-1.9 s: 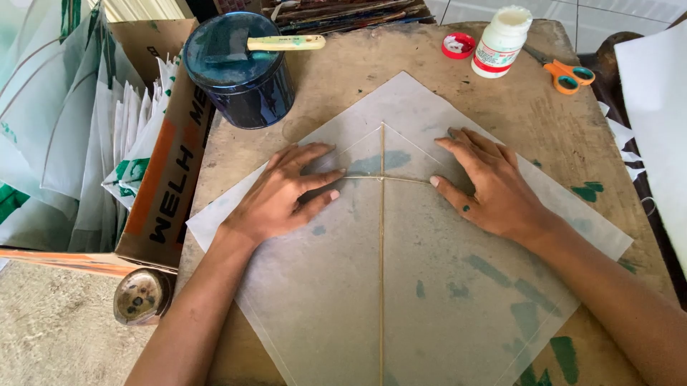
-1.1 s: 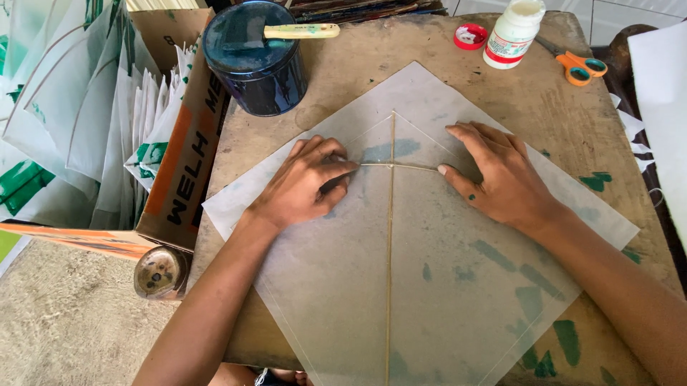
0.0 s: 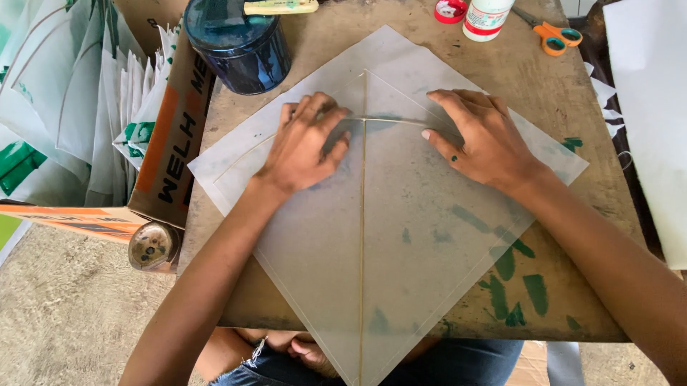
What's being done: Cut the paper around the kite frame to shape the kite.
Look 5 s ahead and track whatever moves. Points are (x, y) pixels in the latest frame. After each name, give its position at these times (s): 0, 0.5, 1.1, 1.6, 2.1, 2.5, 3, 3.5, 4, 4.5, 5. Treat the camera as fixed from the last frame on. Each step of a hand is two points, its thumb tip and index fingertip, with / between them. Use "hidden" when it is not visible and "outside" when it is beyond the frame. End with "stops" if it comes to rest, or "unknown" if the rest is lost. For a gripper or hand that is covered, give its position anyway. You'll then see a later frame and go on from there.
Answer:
translucent white kite paper with bamboo frame: (375, 191) (372, 193) (377, 212) (353, 235) (355, 234) (354, 233) (364, 222) (349, 229) (338, 233) stops
left hand: (346, 136)/(345, 122) (347, 133)/(350, 125) (336, 139)/(338, 139) (307, 164)/(312, 158) (311, 160)/(314, 154) (298, 167)/(298, 169) (306, 152)/(322, 149) (286, 159)/(308, 147) (283, 165)/(295, 157) (309, 166)/(306, 152) (336, 187)/(324, 130)
right hand: (428, 132)/(428, 97) (441, 120)/(440, 93) (439, 142)/(434, 117) (422, 165)/(411, 142) (422, 161)/(411, 138) (420, 158)/(411, 142) (432, 150)/(419, 131) (417, 157)/(406, 144) (412, 162)/(399, 150) (416, 161)/(396, 154) (361, 215)/(342, 171)

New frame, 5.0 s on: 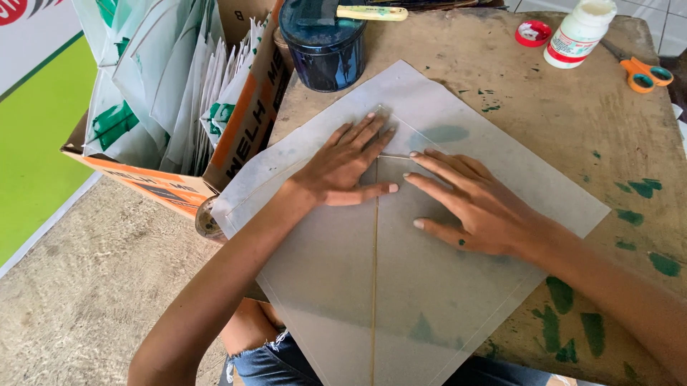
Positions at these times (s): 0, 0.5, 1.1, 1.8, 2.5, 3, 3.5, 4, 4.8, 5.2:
translucent white kite paper with bamboo frame: (391, 231) (392, 227) (390, 226) (403, 227) (413, 231) (410, 228) (402, 225) (398, 225) (413, 208) (413, 208)
left hand: (397, 190)/(391, 134) (396, 169)/(390, 117) (384, 158)/(393, 115) (398, 145)/(401, 112) (420, 143)/(417, 112) (417, 123)/(406, 92) (418, 113)/(405, 86) (408, 103)/(398, 84) (521, 115)/(526, 100) (619, 101)/(636, 76)
right hand: (419, 221)/(406, 175) (418, 230)/(404, 177) (419, 226)/(404, 165) (526, 163)/(513, 134) (536, 165)/(521, 133) (529, 169)/(518, 135) (478, 165)/(468, 152) (435, 128)/(421, 106) (584, 118)/(579, 101) outside

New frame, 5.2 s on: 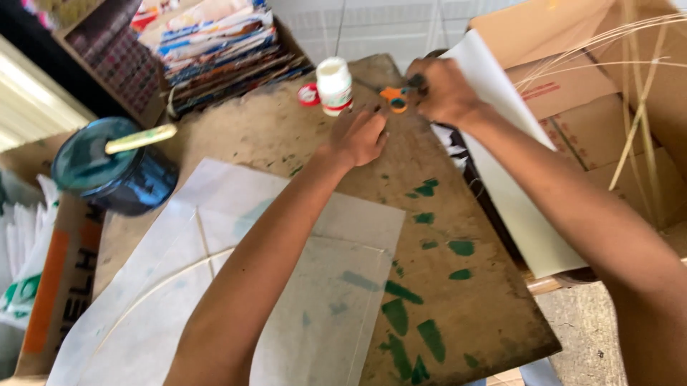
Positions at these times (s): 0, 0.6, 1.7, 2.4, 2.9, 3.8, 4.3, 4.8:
translucent white kite paper with bamboo frame: (245, 300) (245, 300) (245, 300) (243, 323) (246, 317) (248, 316) (246, 318) (258, 317)
orange-handled scissors: (394, 95) (388, 99) (376, 137) (352, 173) (354, 170) (369, 179) (373, 175) (368, 185)
left hand: (386, 131)/(387, 110) (386, 118)/(389, 116) (365, 133)/(366, 135) (322, 184)/(322, 174) (340, 200)/(333, 191) (346, 206)/(338, 188) (344, 205)/(341, 186) (242, 169)/(251, 161)
right hand: (416, 97)/(410, 83) (405, 110)/(401, 85) (393, 151)/(396, 130) (357, 196)/(353, 162) (360, 190)/(355, 160) (366, 204)/(363, 177) (374, 196)/(371, 162) (377, 204)/(368, 177)

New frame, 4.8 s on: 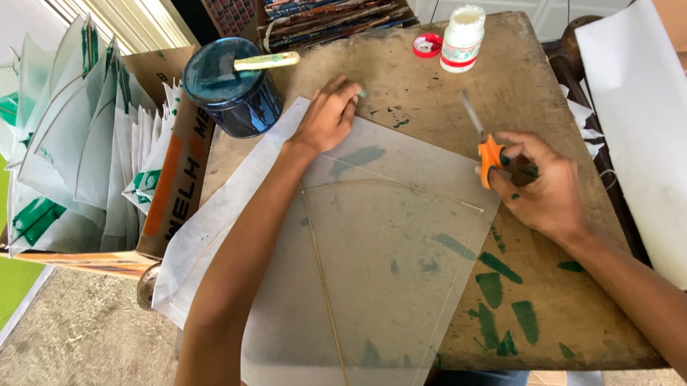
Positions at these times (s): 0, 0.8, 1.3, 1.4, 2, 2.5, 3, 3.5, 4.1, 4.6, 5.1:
translucent white kite paper with bamboo frame: (335, 252) (335, 252) (344, 240) (344, 242) (342, 244) (344, 245) (353, 252) (356, 257) (353, 253) stops
left hand: (349, 102)/(361, 96) (338, 121)/(331, 121) (352, 93)/(349, 95) (348, 102)/(354, 99) (338, 107)/(345, 102) (328, 104)/(340, 98) (327, 113)/(332, 113) (314, 118)/(319, 116) (309, 117)/(314, 111) (327, 122)/(339, 101) (447, 143)/(451, 136)
right hand: (495, 171)/(495, 138) (494, 170)/(496, 138) (494, 161)/(502, 127) (498, 163)/(504, 126) (495, 170)/(502, 129) (496, 173)/(503, 131) (504, 169)/(512, 128) (504, 168)/(515, 128) (502, 169)/(512, 129) (503, 170)/(514, 130) (505, 165)/(518, 122)

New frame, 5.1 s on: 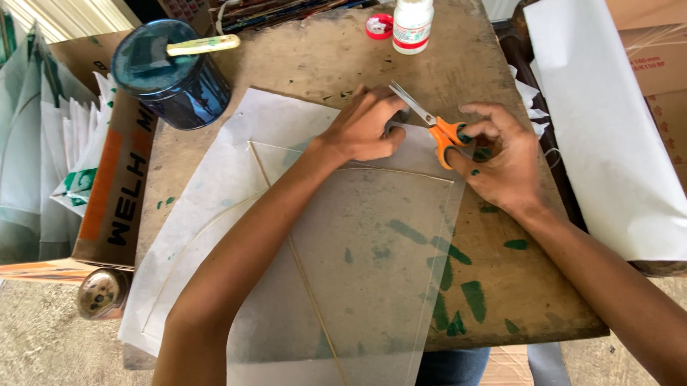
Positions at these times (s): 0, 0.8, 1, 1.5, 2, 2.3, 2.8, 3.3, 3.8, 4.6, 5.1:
translucent white kite paper with bamboo frame: (303, 244) (300, 241) (302, 239) (306, 226) (310, 226) (307, 227) stops
orange-handled scissors: (441, 130) (475, 98) (488, 103) (511, 177) (497, 169) (505, 171) (507, 195) (507, 192) (508, 200) (536, 202) (535, 195)
left hand: (397, 129)/(401, 121) (429, 136)/(427, 125) (436, 140)/(423, 135) (436, 138)/(429, 135) (439, 139)/(429, 138) (439, 143)/(434, 139) (445, 140)/(439, 139) (445, 141)/(436, 141) (448, 141)/(440, 140) (450, 133)/(444, 135) (452, 132)/(444, 135)
right hand: (452, 149)/(462, 105) (464, 120)/(465, 96) (479, 128)/(474, 112) (534, 202)/(511, 197) (514, 185)/(499, 192) (525, 191)/(504, 195) (522, 218)/(506, 220) (522, 215)/(510, 218) (526, 225)/(507, 220) (553, 230)/(534, 226) (548, 221)/(536, 224)

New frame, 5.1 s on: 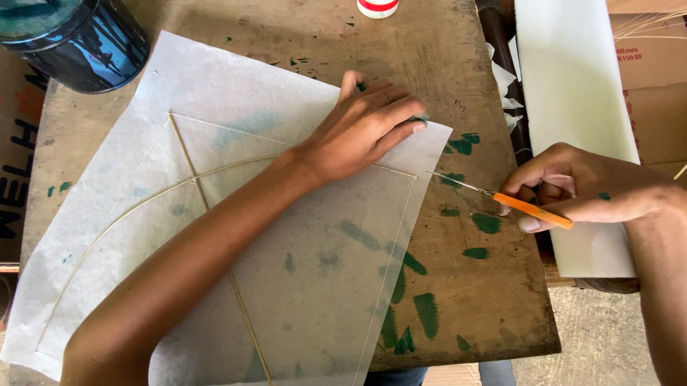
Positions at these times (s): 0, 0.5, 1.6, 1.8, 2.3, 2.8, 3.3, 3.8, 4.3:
translucent white kite paper with bamboo frame: (235, 236) (237, 239) (243, 247) (244, 249) (247, 248) (245, 246) (246, 237) (245, 239) (240, 236)
orange-handled scissors: (503, 199) (477, 198) (478, 194) (476, 193) (465, 188) (468, 186) (469, 179) stops
left hand: (419, 124)/(411, 125) (419, 129)/(414, 121) (426, 124)/(423, 126) (437, 128)/(433, 125) (449, 134)/(439, 132) (453, 123)/(448, 126) (447, 124)/(433, 127) (439, 143)/(430, 141) (442, 127)/(427, 131)
right hand: (515, 231)/(501, 230) (492, 228)/(493, 225) (489, 219)/(480, 212) (485, 218)/(476, 211) (474, 220)/(470, 209) (481, 215)/(476, 212) (477, 206)/(484, 211) (474, 210)/(478, 213) (475, 208)/(468, 211)

